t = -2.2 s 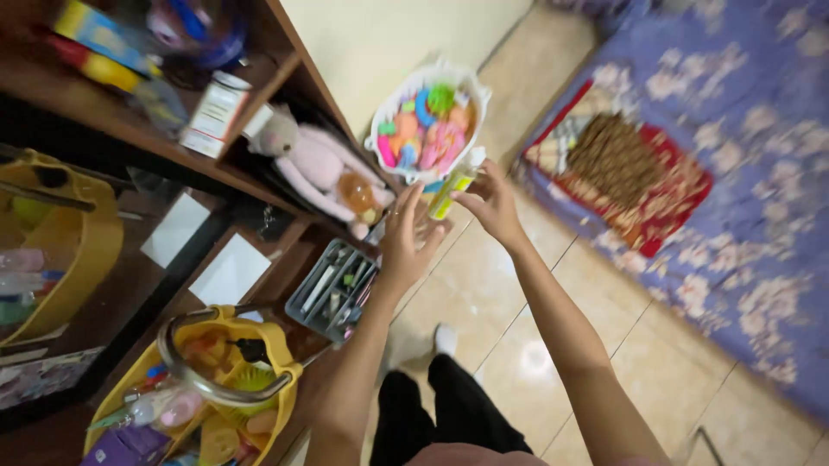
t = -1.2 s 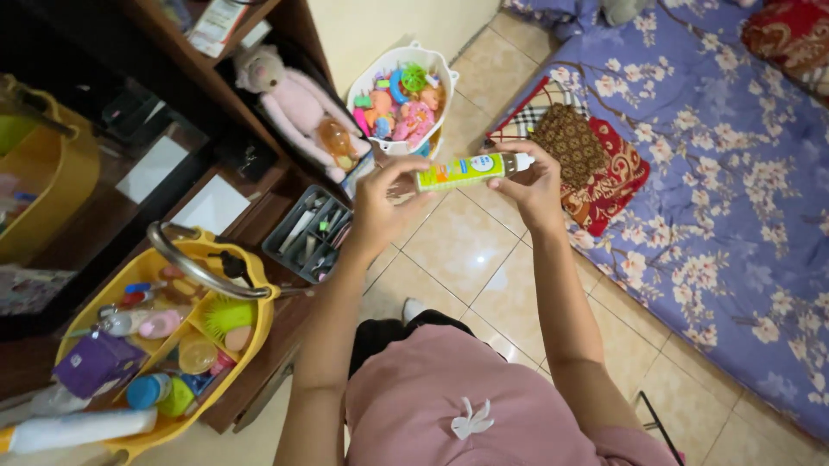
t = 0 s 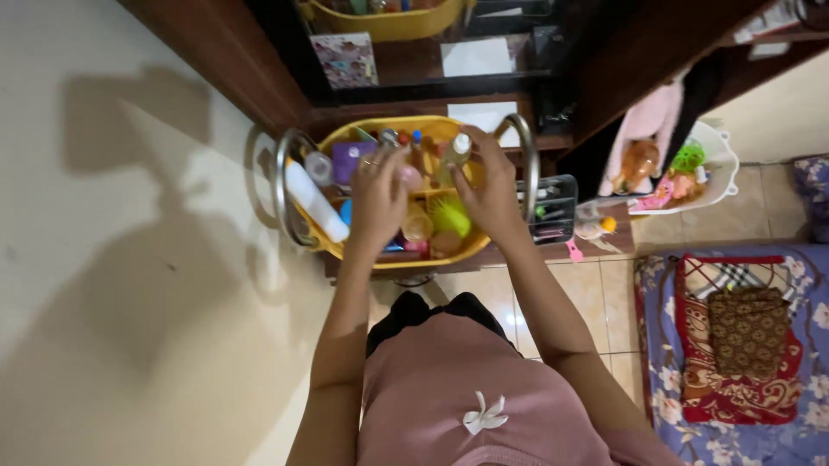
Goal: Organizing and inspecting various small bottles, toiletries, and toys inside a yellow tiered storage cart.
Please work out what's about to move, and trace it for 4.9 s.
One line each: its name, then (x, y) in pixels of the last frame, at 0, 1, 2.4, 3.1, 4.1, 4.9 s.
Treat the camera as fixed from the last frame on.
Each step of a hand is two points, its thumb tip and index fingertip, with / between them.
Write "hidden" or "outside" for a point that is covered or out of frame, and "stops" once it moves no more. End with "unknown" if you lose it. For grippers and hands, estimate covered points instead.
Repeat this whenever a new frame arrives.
green-labeled bottle with white cap: (455, 155) (464, 167) (435, 178) stops
clear bottle with orange cap: (595, 229) (595, 229) (609, 182) (678, 124) (389, 127) (395, 137)
left hand: (404, 174)/(407, 150) (411, 178)/(418, 149) (607, 197)/(629, 158) (672, 159)/(710, 100) (357, 185)/(366, 139) (345, 177)/(366, 147)
right hand: (454, 166)/(464, 127) (442, 161)/(450, 138) (608, 182)/(621, 169) (677, 140)/(708, 103) (371, 129)/(366, 99) (380, 138)/(375, 110)

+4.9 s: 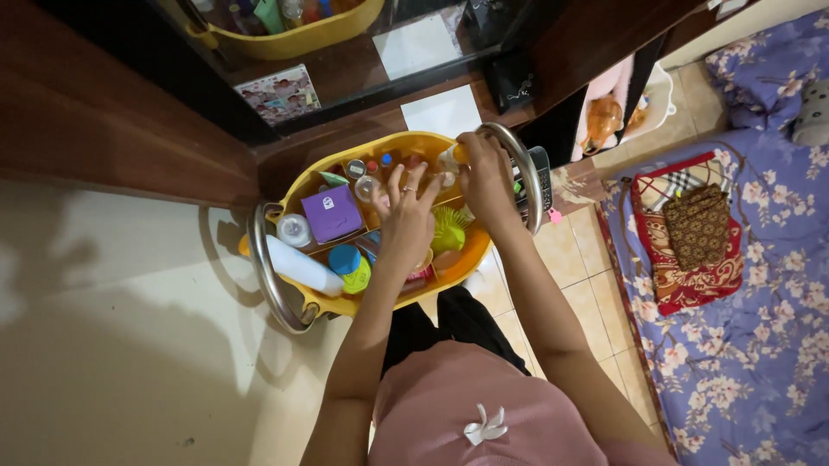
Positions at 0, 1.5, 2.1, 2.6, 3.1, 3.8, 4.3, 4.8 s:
clear bottle with orange cap: (452, 157) (478, 192) (527, 186) stops
pale bottle with black cap: (564, 232) (564, 232) (564, 232) (564, 232) (549, 227) hidden hidden (537, 282)
translucent yellow cup: (390, 177) (390, 177) (390, 177) (461, 235) (458, 251) hidden hidden hidden
left hand: (425, 213)/(443, 178) (424, 259)/(428, 230) (468, 303)/(470, 276) (483, 314)/(479, 288) (486, 298)/(488, 270) (494, 284)/(494, 259) (498, 285)/(498, 257) (536, 305)/(533, 267)
right hand: (464, 168)/(459, 140) (500, 235)/(493, 197) (510, 306)/(507, 274) (506, 296)/(507, 259) (526, 272)/(520, 238) (518, 243)/(523, 219) (526, 256)/(525, 242) (591, 295)/(576, 285)

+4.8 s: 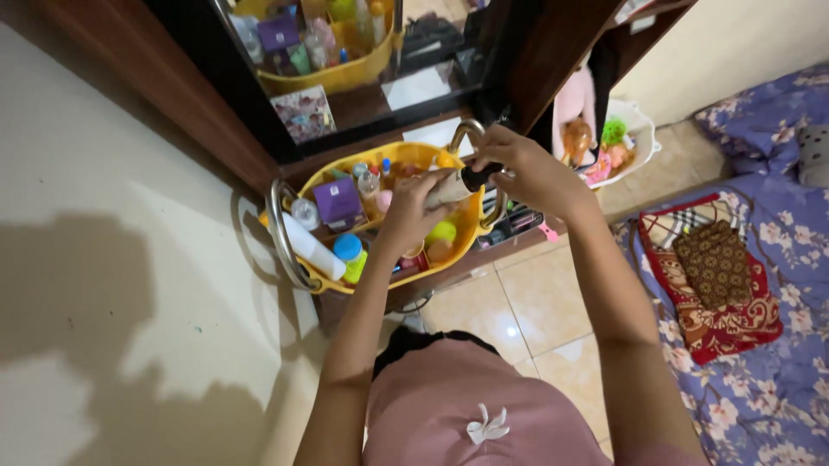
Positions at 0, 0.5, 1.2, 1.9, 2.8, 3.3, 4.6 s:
pale bottle with black cap: (457, 185) (449, 184) (429, 174) (406, 188) (403, 192) (405, 179) (405, 179)
left hand: (459, 209)/(454, 172) (445, 202)/(436, 176) (388, 186)/(393, 165) (381, 200)/(379, 177) (385, 203)/(380, 180) (392, 196)/(387, 169) (443, 224)/(442, 199)
right hand: (496, 182)/(479, 170) (470, 168)/(474, 152) (428, 163)/(426, 149) (401, 180)/(401, 171) (392, 192)/(389, 171) (429, 183)/(424, 153) (467, 194)/(458, 183)

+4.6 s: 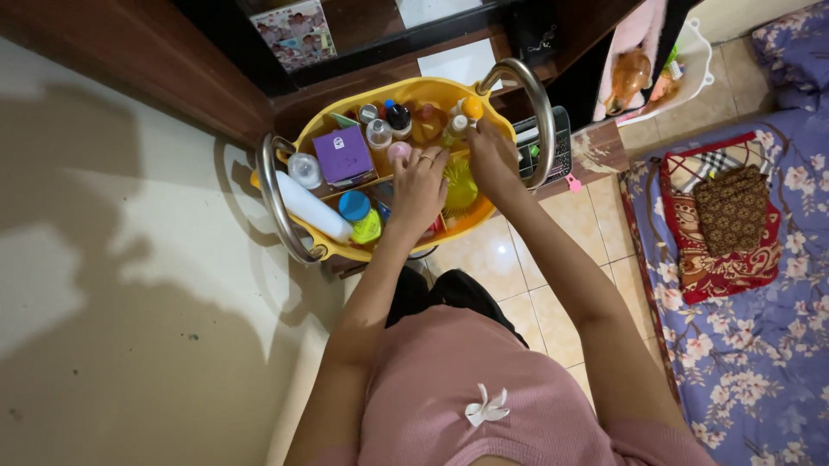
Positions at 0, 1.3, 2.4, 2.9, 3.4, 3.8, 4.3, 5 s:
lime green spiky rubber ball: (459, 181) (467, 171) (798, 178) outside outside (757, 38) (656, 85) (654, 84)
left hand: (445, 181)/(446, 152) (436, 182)/(438, 153) (740, 197)/(810, 149) outside (826, 68)/outside (706, 50)/(732, 24) (646, 113)/(657, 81) (675, 95)/(712, 57)
right hand: (474, 145)/(465, 131) (486, 186)/(482, 161) (786, 215)/outside (816, 160)/outside outside (747, 58)/(786, 33) (654, 94)/(675, 80) (721, 79)/(749, 54)

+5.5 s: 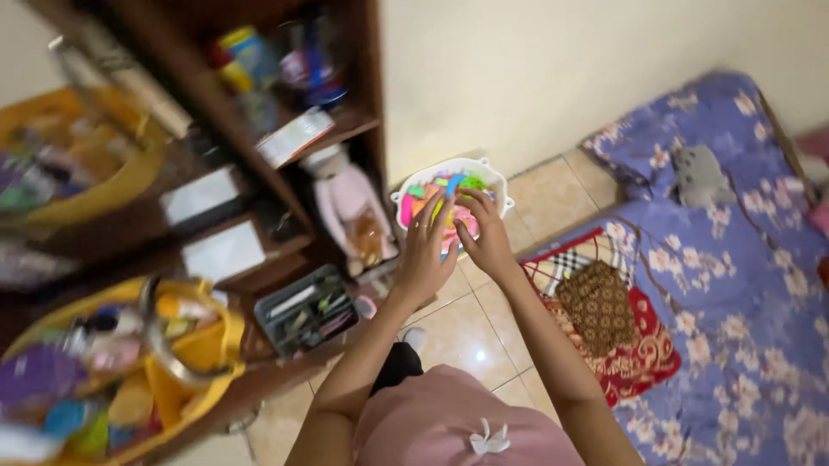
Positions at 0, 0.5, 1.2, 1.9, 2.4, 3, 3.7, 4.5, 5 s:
translucent yellow cup: (131, 401) (131, 401) (177, 394) (221, 388) (215, 392) (263, 359) (452, 364) (430, 321) (297, 359)
left hand: (457, 240)/(450, 194) (416, 256)/(384, 219) (153, 426)/(131, 411) (143, 447)/(138, 421) (128, 458)/(122, 427) (166, 457)/(136, 427) (437, 439)/(438, 379) (433, 376)/(414, 342) (216, 421)/(204, 402)
right hand: (455, 223)/(457, 201) (447, 244)/(438, 227) (215, 420)/(203, 411) (178, 450)/(140, 426) (160, 461)/(121, 435) (206, 437)/(200, 382) (460, 418)/(471, 373) (441, 352)/(442, 310) (270, 428)/(241, 391)

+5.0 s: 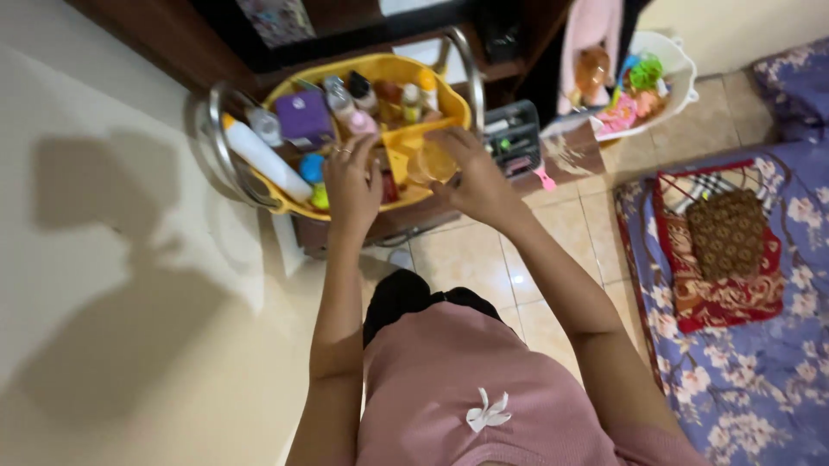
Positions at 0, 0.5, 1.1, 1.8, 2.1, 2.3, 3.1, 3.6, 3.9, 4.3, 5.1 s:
translucent yellow cup: (434, 160) (413, 167) (416, 169) (418, 166) (427, 155) stops
slim mauve cosmetic tube: hidden hidden hidden hidden hidden hidden (459, 110) (507, 122) (464, 106) (462, 112) (446, 92)
left hand: (376, 157)/(374, 133) (353, 175)/(356, 149) (347, 185)/(357, 165) (343, 188)/(360, 171) (342, 176)/(355, 158) (341, 173)/(351, 153) (427, 122)/(429, 95) (458, 135)/(462, 112) (430, 152)/(432, 127) (429, 162)/(426, 133) (391, 149)/(392, 122)
right hand: (430, 184)/(429, 129) (394, 181)/(388, 141) (395, 177)/(389, 135) (396, 178)/(386, 128) (362, 200)/(360, 176) (363, 209)/(365, 188) (492, 125)/(498, 103) (534, 124)/(541, 98) (473, 134)/(465, 117) (460, 140)/(448, 127) (442, 132)/(428, 114)

